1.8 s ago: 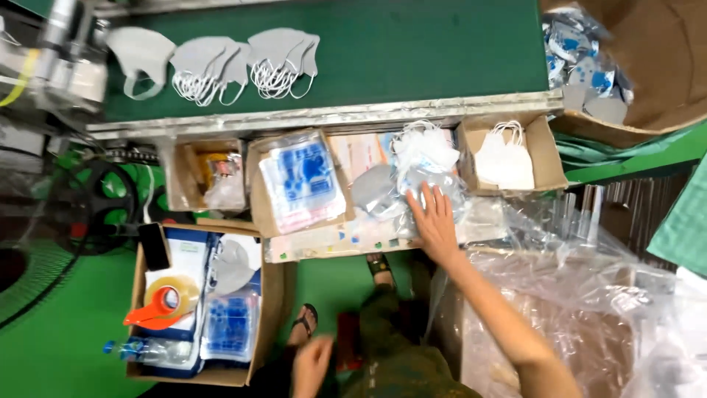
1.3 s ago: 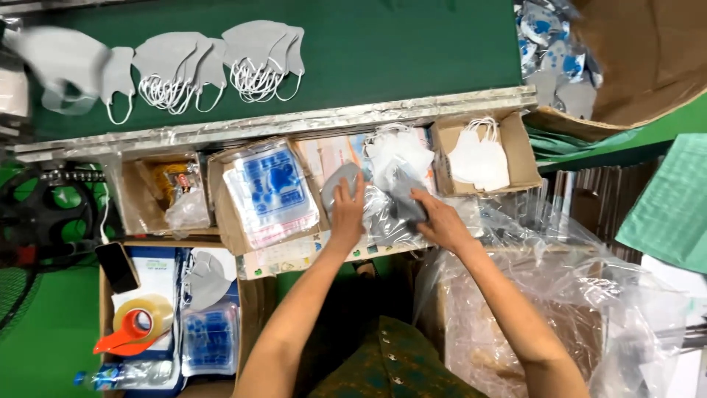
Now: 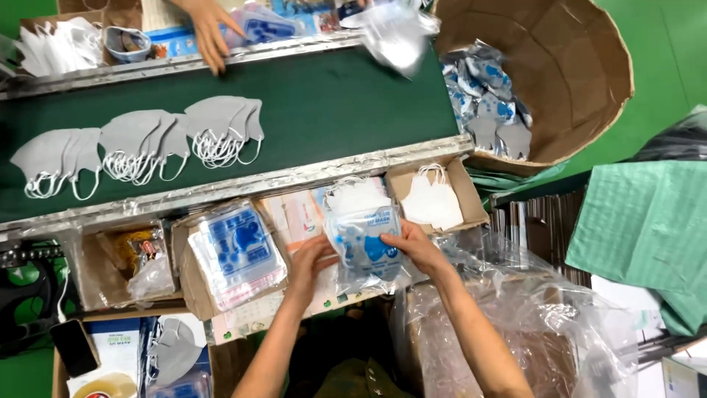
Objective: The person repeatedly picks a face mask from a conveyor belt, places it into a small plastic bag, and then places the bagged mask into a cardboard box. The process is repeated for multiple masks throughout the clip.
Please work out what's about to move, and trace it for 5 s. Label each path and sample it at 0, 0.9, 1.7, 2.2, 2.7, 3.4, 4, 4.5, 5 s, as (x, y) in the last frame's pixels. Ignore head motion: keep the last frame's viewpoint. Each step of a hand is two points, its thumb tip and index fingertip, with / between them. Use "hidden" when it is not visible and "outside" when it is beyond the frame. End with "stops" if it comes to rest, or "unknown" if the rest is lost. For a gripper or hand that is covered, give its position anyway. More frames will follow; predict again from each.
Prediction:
bagged pack of grey masks: (365, 243) (487, 78) hidden hidden hidden hidden hidden hidden hidden
bagged pack of grey masks: hidden (362, 262) (343, 266) (392, 175) hidden hidden hidden hidden hidden
stack of grey face masks: (141, 144) (141, 144) (141, 144) (141, 144) (141, 144) (141, 144) (232, 111) (317, 223) (373, 300)
left hand: (319, 249)/(332, 239) (324, 282)/(312, 272) (232, 235)/(226, 221) (276, 316)/(277, 306) outside (237, 152)/(192, 111) (226, 123)/(214, 105) (290, 237)/(297, 219) (262, 287)/(270, 264)
right hand: (384, 236)/(377, 227) (386, 247)/(387, 236) (360, 271)/(364, 258) (404, 185)/(405, 177) (344, 328)/(338, 324) unknown

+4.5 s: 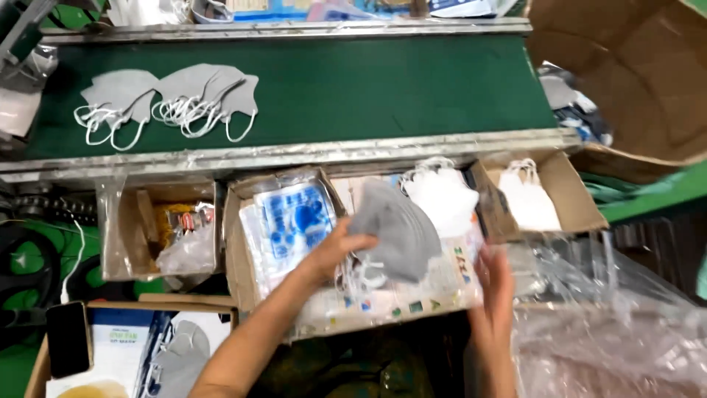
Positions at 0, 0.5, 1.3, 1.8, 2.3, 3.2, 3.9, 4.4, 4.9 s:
stack of grey face masks: (392, 232) (450, 352) (395, 342) (388, 352) (396, 314) (376, 312) (408, 332) (406, 342) (404, 387)
clear printed plastic bag: (293, 227) (293, 227) (293, 227) (293, 227) (306, 249) (318, 260) (402, 309) (411, 318) (406, 365)
left hand: (370, 235)/(376, 220) (333, 291)/(339, 270) (399, 333)/(394, 291) (384, 340)/(396, 320) (319, 271)/(318, 270) (336, 271)/(335, 268) (395, 338)/(410, 292) (407, 350)/(417, 324) (411, 351)/(424, 325)
right hand: (464, 298)/(487, 262) (434, 286)/(439, 261) (408, 316)/(411, 278) (398, 327)/(400, 292) (400, 318)/(418, 287) (377, 313)/(392, 284) (436, 324)/(442, 306) (427, 345)/(430, 326) (421, 358)/(425, 336)

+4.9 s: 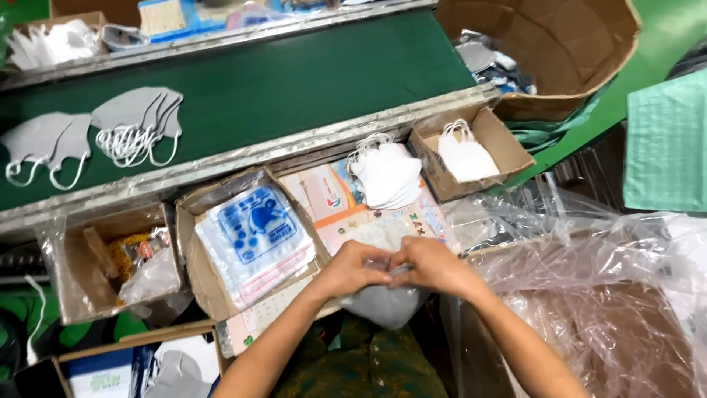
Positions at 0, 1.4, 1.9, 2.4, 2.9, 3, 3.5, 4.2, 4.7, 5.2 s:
stack of grey face masks: (387, 296) (417, 276) (407, 284) (376, 212) (459, 53) (459, 53) hidden hidden hidden hidden
clear printed plastic bag: (384, 287) (413, 267) (401, 276) (372, 205) (458, 51) (458, 51) hidden hidden hidden hidden
stack of grey face masks: (138, 122) (138, 122) (138, 122) (138, 122) (147, 114) (172, 113) (350, 209) (404, 221) (369, 236) (384, 273)
left hand: (387, 280)/(394, 256) (405, 264)/(401, 209) (371, 241)/(391, 229) (332, 170)/(319, 159) (171, 123)/(153, 102) (184, 120)/(178, 109) (337, 216)/(336, 191) (368, 266)/(365, 242) (372, 254)/(359, 226) (381, 279)/(371, 238)
right hand: (397, 280)/(396, 262) (471, 267)/(470, 231) (462, 257)/(447, 238) (423, 185)/(443, 187) (450, 184)/(459, 161) (443, 194)/(449, 173) (368, 206)/(368, 167) (423, 215)/(430, 194) (398, 247)/(433, 199) (377, 274)/(375, 233)

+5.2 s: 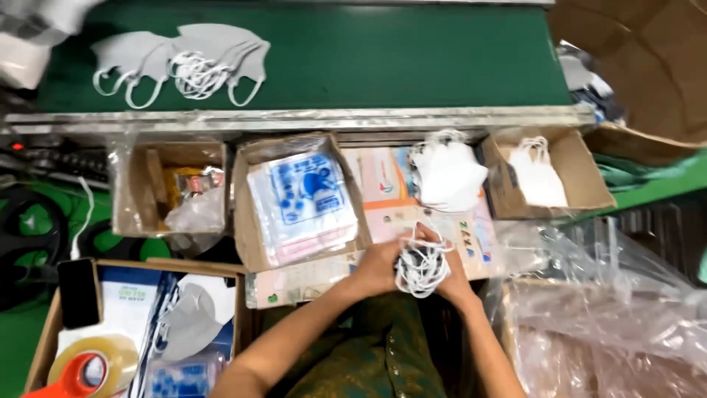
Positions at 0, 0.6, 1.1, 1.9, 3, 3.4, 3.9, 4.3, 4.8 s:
stack of grey face masks: (422, 265) (432, 228) (390, 226) (426, 249) (417, 268) (424, 295) (435, 267) (438, 291) (426, 308)
clear printed plastic bag: (304, 201) (308, 183) (318, 195) (413, 245) (419, 256) (427, 285) (435, 260) (438, 284) (427, 303)
left hand: (416, 271)/(416, 228) (332, 205)/(332, 200) (343, 203)/(345, 200) (407, 267)/(415, 199) (418, 247)/(430, 211) (429, 270)/(447, 231) (433, 249)/(445, 209) (433, 267)/(452, 233) (398, 244)/(410, 245)
right hand: (410, 265)/(418, 223) (415, 249)/(419, 235) (381, 246)/(393, 221) (445, 259)/(449, 244) (456, 234)/(459, 215) (459, 238)/(463, 229) (633, 376)/(641, 360) (490, 287)/(482, 260) (499, 289)/(487, 283)

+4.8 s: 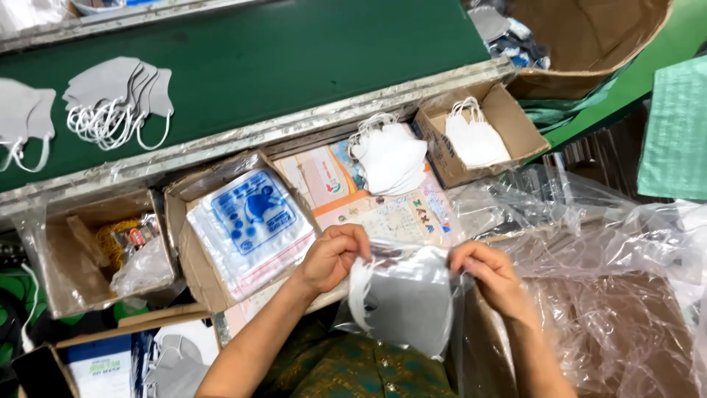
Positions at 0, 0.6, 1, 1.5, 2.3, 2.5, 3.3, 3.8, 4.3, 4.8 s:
stack of grey face masks: (400, 301) (486, 32) (480, 18) hidden hidden hidden hidden hidden hidden hidden
clear printed plastic bag: (400, 296) (486, 32) (480, 18) hidden hidden hidden hidden hidden hidden hidden
stack of grey face masks: (119, 97) (119, 97) (127, 87) (273, 145) (383, 218) (374, 240) (381, 269) (380, 230) (386, 244) (372, 231)
clear printed plastic bag: (250, 228) (250, 228) (250, 228) (250, 228) (250, 228) (250, 228) (250, 228) (257, 222) (257, 224) (313, 223)
left hand: (358, 247)/(369, 246) (284, 140)/(268, 112) (182, 100)/(119, 54) (256, 158)/(252, 142) (388, 255)/(381, 230) (373, 247)/(364, 225) (384, 277)/(386, 235) (283, 229)/(282, 226) (279, 216)/(278, 215) (328, 228)/(318, 207)
right hand: (462, 264)/(450, 261) (496, 116)/(527, 86) (467, 179)/(476, 156) (414, 191)/(427, 138) (407, 228)/(420, 202) (401, 239)/(436, 193) (371, 257)/(375, 206) (374, 245)/(379, 219) (379, 258)/(388, 233) (361, 240)/(367, 222)

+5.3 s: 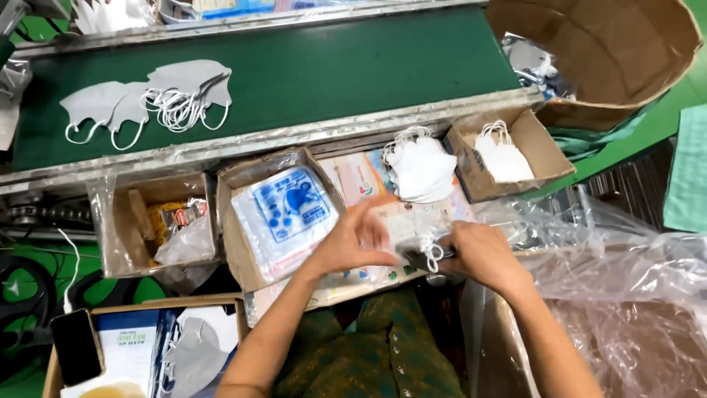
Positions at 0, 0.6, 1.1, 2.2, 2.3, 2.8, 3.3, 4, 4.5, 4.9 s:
stack of grey face masks: (425, 245) (417, 259) (423, 273) (440, 280) (441, 291) (430, 307) (444, 218) (561, 36) hidden hidden
clear printed plastic bag: (407, 234) (420, 248) (424, 261) (441, 272) (442, 282) (433, 302) (446, 214) (561, 36) hidden hidden
bunch of white face masks: (503, 155) (503, 155) (503, 155) (503, 155) (503, 155) (503, 155) (503, 155) (483, 160) (506, 138) (534, 89)
left hand: (405, 258)/(410, 205) (416, 261)/(421, 235) (420, 255)/(427, 216) (439, 270)/(444, 224) (440, 275)/(448, 229) (402, 253)/(417, 248) (403, 191)/(396, 168) (387, 196)/(385, 178) (461, 137)/(455, 123) (477, 97)/(487, 92)
right hand: (439, 254)/(439, 241) (437, 262)/(439, 248) (443, 241)/(442, 227) (548, 306)/(568, 268) (509, 292)/(517, 252) (497, 286)/(482, 271) (503, 192)/(521, 193) (487, 175)/(513, 160) (521, 147)/(523, 129) (553, 109)/(557, 99)

